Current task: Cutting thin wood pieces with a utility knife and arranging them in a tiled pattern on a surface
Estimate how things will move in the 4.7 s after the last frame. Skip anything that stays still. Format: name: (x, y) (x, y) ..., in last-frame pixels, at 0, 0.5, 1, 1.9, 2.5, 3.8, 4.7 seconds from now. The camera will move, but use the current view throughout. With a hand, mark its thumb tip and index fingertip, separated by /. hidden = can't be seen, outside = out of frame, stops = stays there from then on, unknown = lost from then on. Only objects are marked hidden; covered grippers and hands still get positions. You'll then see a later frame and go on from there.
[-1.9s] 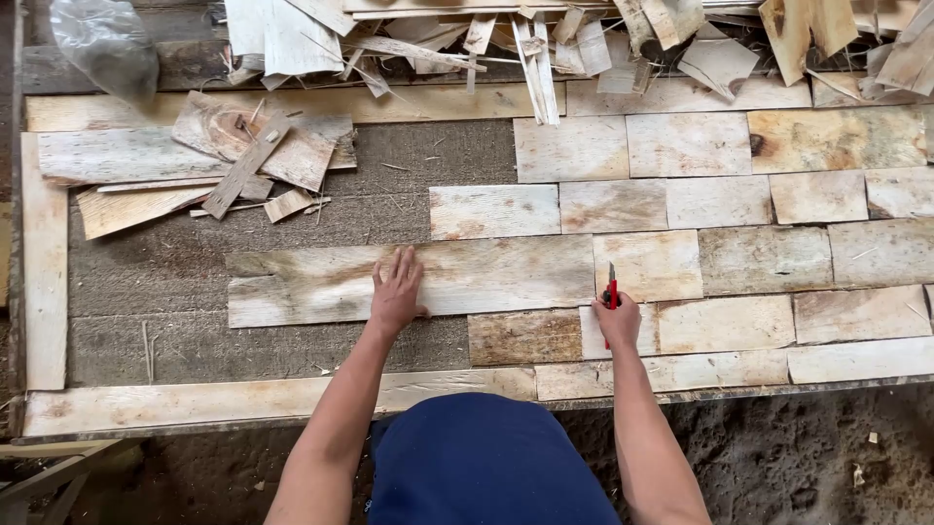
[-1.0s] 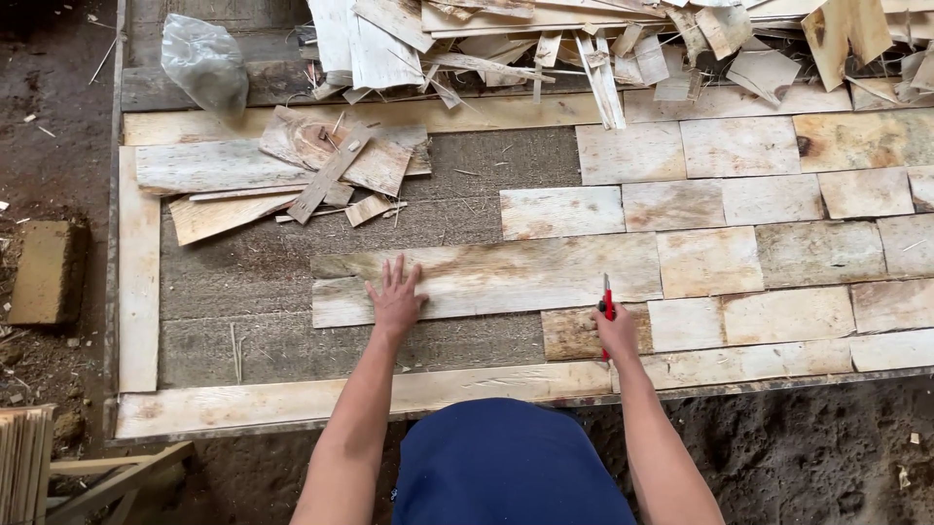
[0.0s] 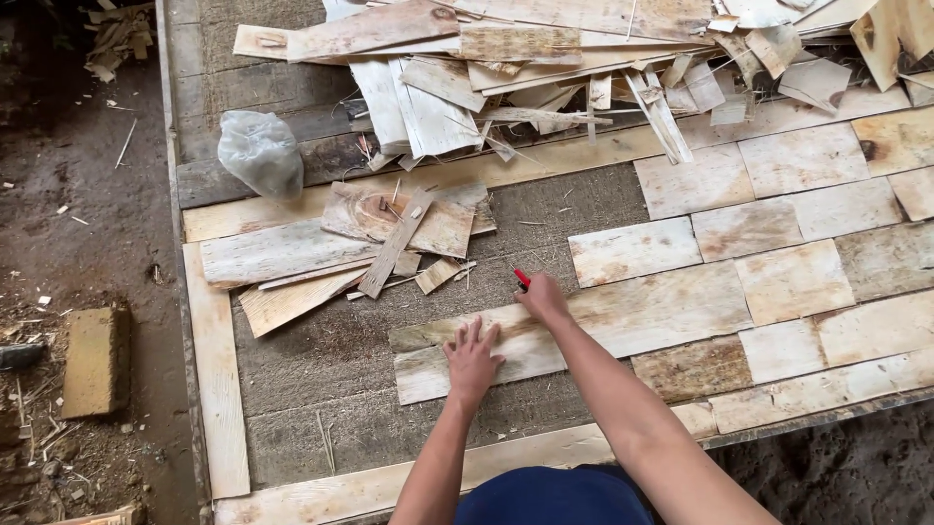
red utility knife: (522, 280) (551, 240) (539, 245) (534, 211) (591, 138) (533, 341) (576, 342)
left hand: (504, 359)/(500, 328) (502, 358)/(497, 328) (503, 355)/(496, 326) (504, 354)/(497, 322) (505, 355)/(489, 323) (502, 377)/(487, 337) (533, 362)/(520, 323)
right hand: (514, 301)/(523, 301) (534, 253)/(541, 257) (533, 257)/(538, 260) (532, 225)/(536, 216) (557, 134)/(581, 133) (522, 349)/(531, 356) (571, 350)/(575, 358)

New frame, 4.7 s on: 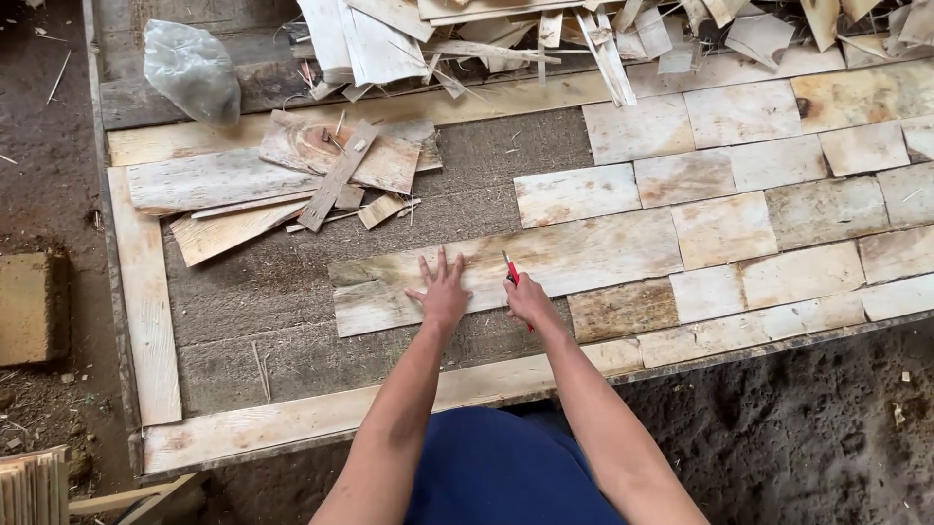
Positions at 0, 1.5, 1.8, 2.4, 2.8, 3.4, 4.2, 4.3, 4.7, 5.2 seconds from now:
red utility knife: (512, 274) (461, 259) (458, 258) (465, 260) (468, 261) (469, 260) (477, 259) (476, 259) (483, 256) (492, 257)
left hand: (471, 296)/(461, 257) (452, 293)/(445, 259) (445, 303)/(437, 266) (434, 296)/(438, 268) (433, 295)/(437, 267) (435, 301)/(437, 267) (453, 301)/(448, 265) stops
right hand: (506, 282)/(511, 291) (448, 270)/(462, 274) (442, 269)/(458, 278) (454, 269)/(467, 275) (458, 270)/(472, 276) (459, 270)/(472, 277) (466, 270)/(478, 277) (466, 271)/(478, 278) (472, 268)/(484, 275) (482, 265)/(493, 274)

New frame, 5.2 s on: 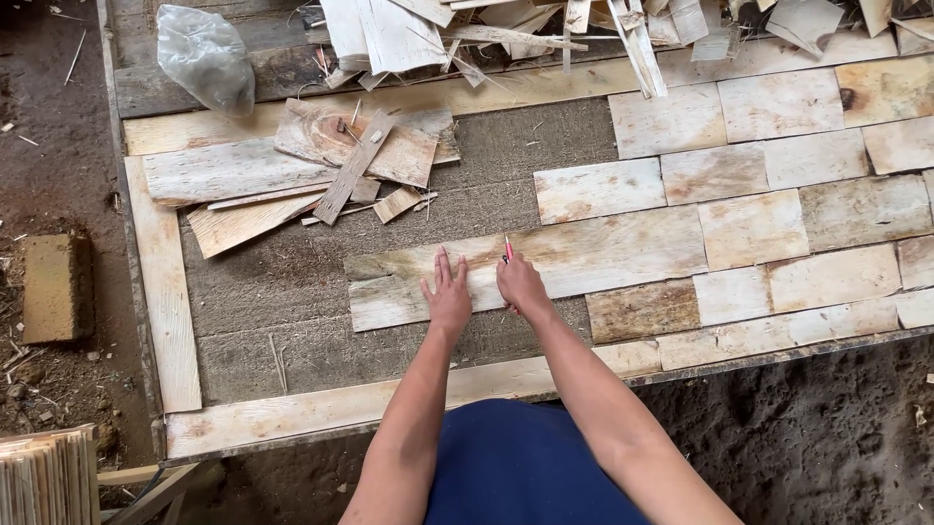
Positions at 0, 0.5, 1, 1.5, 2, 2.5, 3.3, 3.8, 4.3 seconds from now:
red utility knife: (509, 254) (509, 252) (512, 260) (515, 284) (520, 311) (528, 321) (555, 255) (560, 256) (559, 288)
narrow wood strip: (353, 168) (353, 168) (353, 168) (353, 168) (353, 168) (353, 168) (356, 163) (359, 165) (396, 210)
left hand: (466, 299)/(463, 260) (463, 299)/(464, 259) (464, 298)/(465, 260) (468, 299)/(464, 261) (464, 295)/(464, 258) (468, 299)/(463, 260) (360, 215)/(348, 196) (327, 215)/(324, 197) (437, 265)/(417, 254)
right hand: (500, 263)/(510, 271) (498, 263)/(510, 272) (504, 274)/(511, 284) (507, 297)/(516, 304) (510, 323)/(519, 333) (517, 331)/(523, 343) (535, 276)/(548, 271) (543, 274)/(553, 271) (539, 290)/(544, 298)

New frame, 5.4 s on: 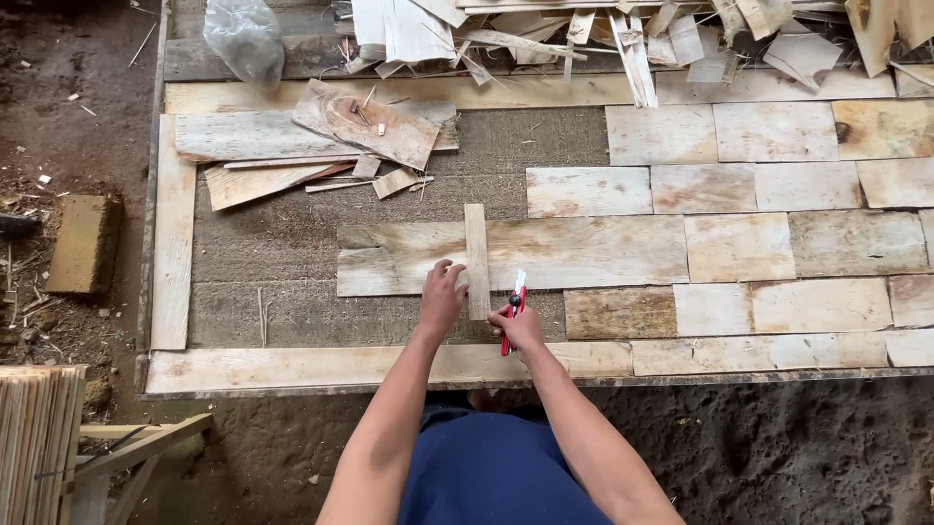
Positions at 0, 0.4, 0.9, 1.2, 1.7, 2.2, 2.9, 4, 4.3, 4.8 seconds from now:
left hand: (467, 286)/(463, 269) (485, 283)/(482, 249) (485, 290)/(485, 251) (484, 288)/(486, 250) (490, 283)/(488, 250) (470, 258)/(467, 244) (483, 271)/(477, 241) (485, 284)/(486, 245) stops

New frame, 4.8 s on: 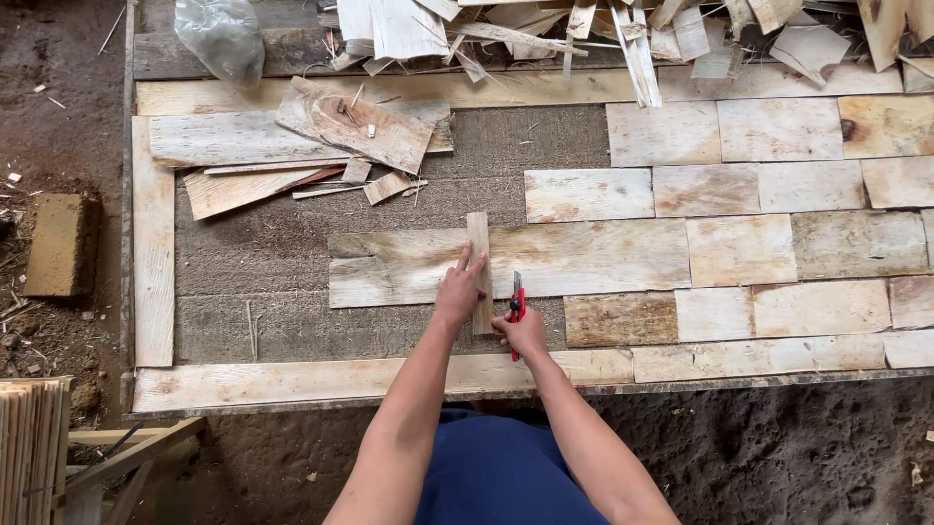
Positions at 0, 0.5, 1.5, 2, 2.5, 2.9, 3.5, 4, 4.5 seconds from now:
red utility knife: (517, 308) (516, 307) (514, 308) (514, 307) (515, 279) (496, 242) (492, 247) (494, 312) (504, 299)
right hand: (494, 324)/(504, 322) (495, 324)/(504, 321) (492, 326)/(502, 324) (493, 327)/(502, 323) (505, 282)/(509, 287) (488, 253)/(496, 259) (481, 257)/(491, 265) (490, 318)/(497, 328) (493, 311)/(499, 325)

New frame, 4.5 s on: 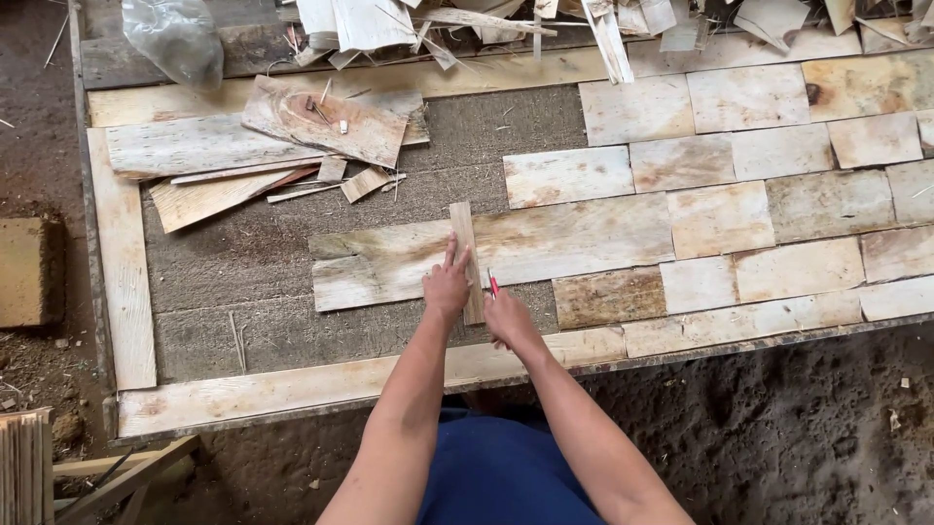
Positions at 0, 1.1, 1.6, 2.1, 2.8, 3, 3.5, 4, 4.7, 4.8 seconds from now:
red utility knife: (493, 289) (480, 244) (486, 302) (490, 263) (479, 232) (479, 233) (484, 286) (496, 304) (481, 229) (481, 228)
right hand: (483, 301)/(490, 314) (473, 256)/(478, 269) (479, 309)/(487, 323) (484, 272)/(489, 284) (474, 241)/(481, 253) (470, 245)/(479, 257) (478, 296)/(488, 307) (487, 315)/(492, 336) (472, 240)/(485, 249) (471, 239)/(482, 250)

